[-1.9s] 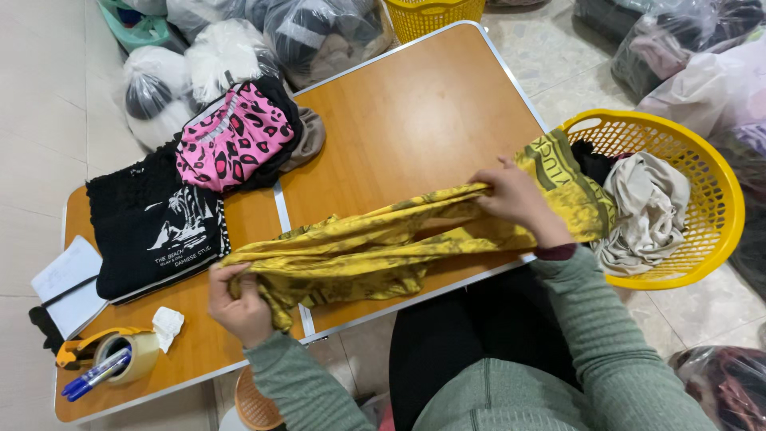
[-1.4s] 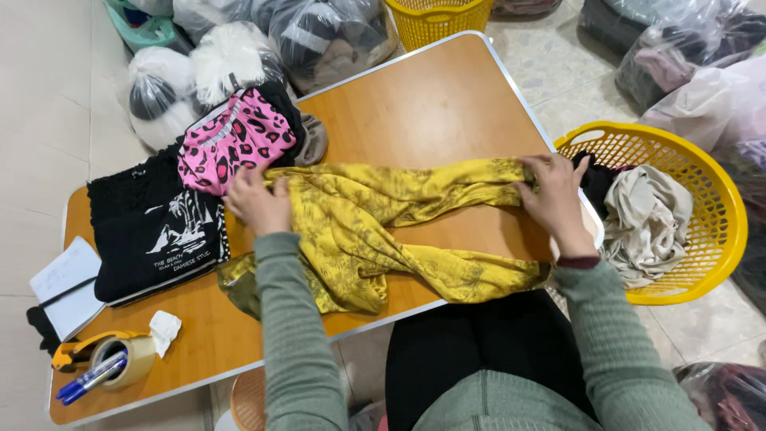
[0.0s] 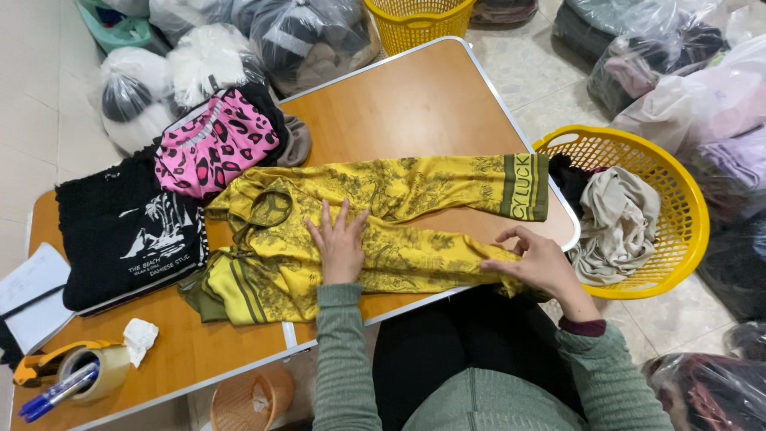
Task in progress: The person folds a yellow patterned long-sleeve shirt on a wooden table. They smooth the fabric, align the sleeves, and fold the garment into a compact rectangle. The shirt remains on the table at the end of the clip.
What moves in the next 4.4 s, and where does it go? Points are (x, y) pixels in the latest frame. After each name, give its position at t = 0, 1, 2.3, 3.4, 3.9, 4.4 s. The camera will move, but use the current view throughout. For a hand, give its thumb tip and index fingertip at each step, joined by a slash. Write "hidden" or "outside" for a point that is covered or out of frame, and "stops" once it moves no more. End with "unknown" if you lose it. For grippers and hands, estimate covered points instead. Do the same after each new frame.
yellow patterned long-sleeve shirt: (347, 210) (361, 191) (344, 198) (377, 215) (370, 222) (406, 164)
left hand: (356, 231)/(366, 214) (324, 152)/(322, 150) (363, 223)/(351, 210) (365, 254)/(358, 241) (356, 258)/(343, 244) (354, 246)/(343, 233)
right hand: (492, 261)/(504, 245) (511, 166)/(508, 159) (524, 158)/(538, 148) (599, 186)/(619, 180) (354, 177)/(364, 162) (459, 110)/(469, 110)

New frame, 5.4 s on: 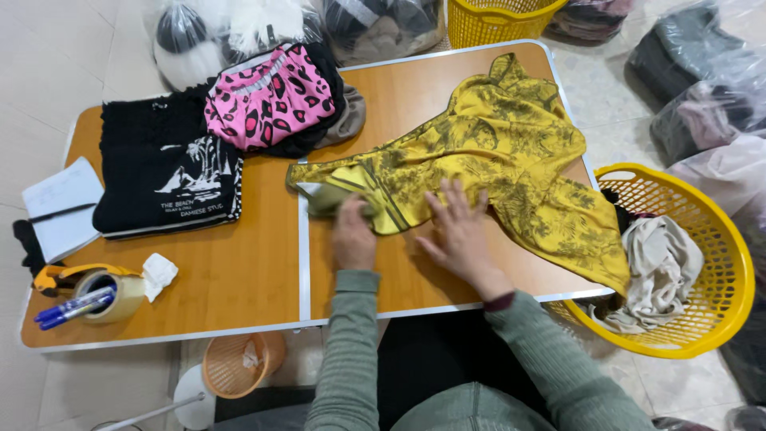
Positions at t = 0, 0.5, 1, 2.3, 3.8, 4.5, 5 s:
yellow patterned long-sleeve shirt: (491, 162) (492, 146) (500, 155) (485, 178) (453, 204) (456, 191) (459, 198)
left hand: (360, 214)/(365, 204) (370, 223)/(363, 200) (360, 212)/(364, 201) (273, 242)/(264, 220) (401, 237)/(373, 209) (360, 209)/(351, 191) (309, 232)/(303, 231)
right hand: (423, 236)/(434, 193) (440, 206)/(438, 187) (448, 204)/(444, 184) (515, 171)/(529, 147) (469, 187)/(481, 158) (476, 175)/(491, 146) (480, 175)/(496, 146)

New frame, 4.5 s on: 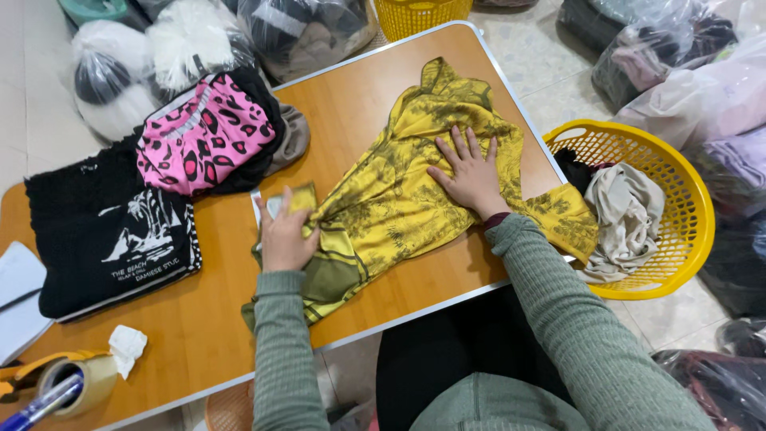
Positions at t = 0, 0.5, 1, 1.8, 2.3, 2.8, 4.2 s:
left hand: (321, 232)/(306, 216) (273, 268)/(266, 268) (325, 262)/(300, 253) (248, 229)/(240, 232) (282, 249)/(265, 245) (294, 294)/(288, 297) (290, 264)/(282, 274)
right hand: (430, 170)/(438, 137) (434, 169)/(443, 136) (437, 172)/(448, 137) (439, 170)/(450, 136) (440, 165)/(453, 132) (443, 166)/(457, 133) (441, 171)/(455, 139)

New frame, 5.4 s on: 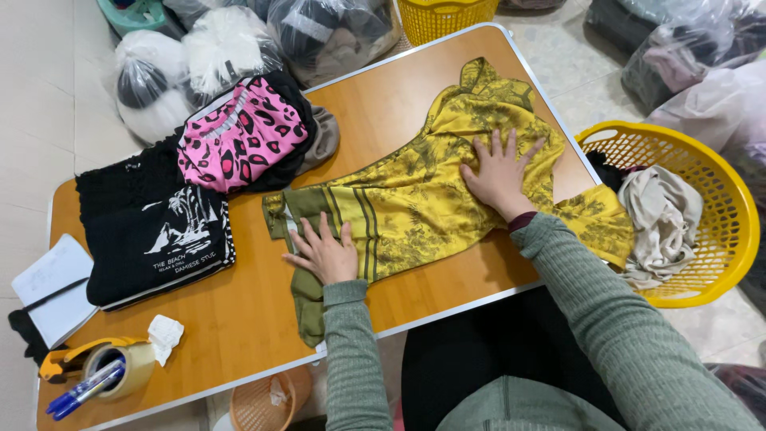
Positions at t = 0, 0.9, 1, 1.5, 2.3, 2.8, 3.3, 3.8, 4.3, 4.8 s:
yellow patterned long-sleeve shirt: (440, 186) (425, 175) (433, 177) (442, 193) (439, 196) (441, 193) (427, 156) (438, 161) (449, 150) (441, 157)
left hand: (346, 224)/(323, 214) (374, 223)/(360, 209) (380, 227)/(361, 204) (364, 242)/(347, 215) (500, 224)/(484, 198) (508, 153)/(490, 128) (458, 105)/(439, 85) (495, 181)/(482, 153) (439, 221)/(418, 195) (423, 230)/(397, 209)
right hand: (461, 164)/(473, 134) (427, 199)/(430, 170) (453, 217)/(458, 185) (639, 230)/(648, 209) (643, 286)/(637, 284) (651, 315)/(640, 301) (639, 293)/(632, 289) (680, 268)/(683, 254) (695, 257)/(690, 248) (699, 259)/(708, 244)

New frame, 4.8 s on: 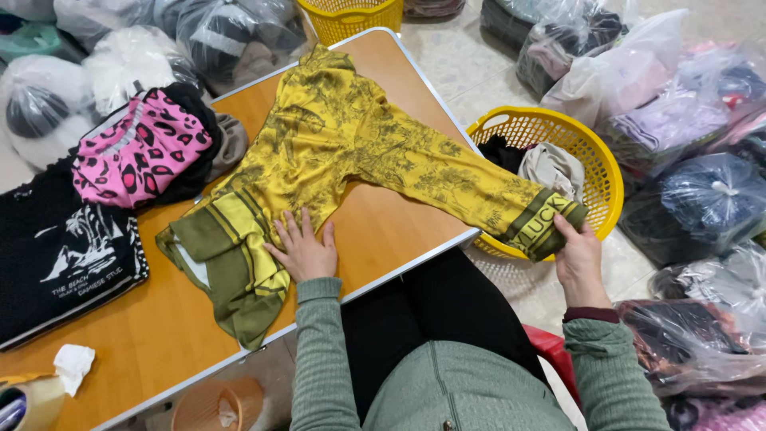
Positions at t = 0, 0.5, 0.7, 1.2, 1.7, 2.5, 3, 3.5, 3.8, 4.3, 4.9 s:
yellow patterned long-sleeve shirt: (333, 153) (326, 160) (328, 162) (339, 158) (349, 158) (323, 160) (294, 163) (303, 165) (310, 172) (325, 228) (334, 211)
left hand: (328, 224)/(303, 208) (327, 227)/(307, 213) (330, 228)/(312, 216) (342, 230)/(329, 217) (342, 230)/(331, 218) (370, 193)/(365, 182) (359, 188)/(359, 181) (355, 183)/(339, 169) (349, 200)/(348, 195) (326, 287)/(326, 284) (327, 211)/(309, 190)
right hand: (558, 216)/(564, 202) (536, 228)/(527, 224) (526, 235)/(516, 233) (569, 226)/(572, 210) (583, 221)/(599, 203) (551, 136)/(567, 104) (300, 40)/(304, 4) (366, 134)/(375, 106) (382, 154)/(397, 128) (400, 203)/(416, 174) (387, 160)/(388, 136)

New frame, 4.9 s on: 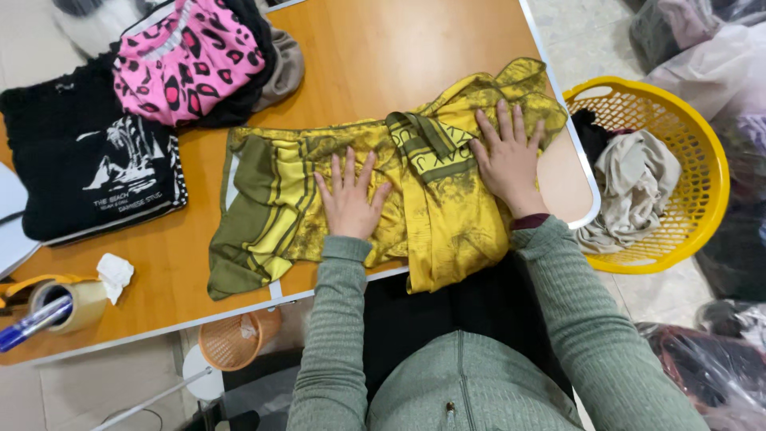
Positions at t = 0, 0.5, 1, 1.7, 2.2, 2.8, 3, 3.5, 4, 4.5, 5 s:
yellow patterned long-sleeve shirt: (395, 186) (398, 185) (395, 180) (398, 166) (399, 166) (394, 168) (393, 167) (377, 164) (372, 167) (399, 173) (395, 172)
left hand: (388, 185)/(371, 154) (278, 171)/(253, 167) (222, 178)/(225, 185) (252, 141)/(246, 156) (255, 137)/(245, 128) (241, 150)/(240, 159) (216, 158)/(219, 166) (234, 231)/(215, 230) (200, 181)/(204, 188) (217, 197)/(224, 198) (229, 226)/(222, 230)
right hand: (472, 140)/(481, 109) (434, 147)/(444, 107) (430, 134)/(441, 90) (341, 123)/(345, 120) (348, 96)/(352, 86) (336, 113)/(338, 95) (333, 225)/(334, 206) (343, 211)/(345, 206) (353, 194)/(356, 188) (350, 225)/(340, 223) (354, 242)/(341, 231)

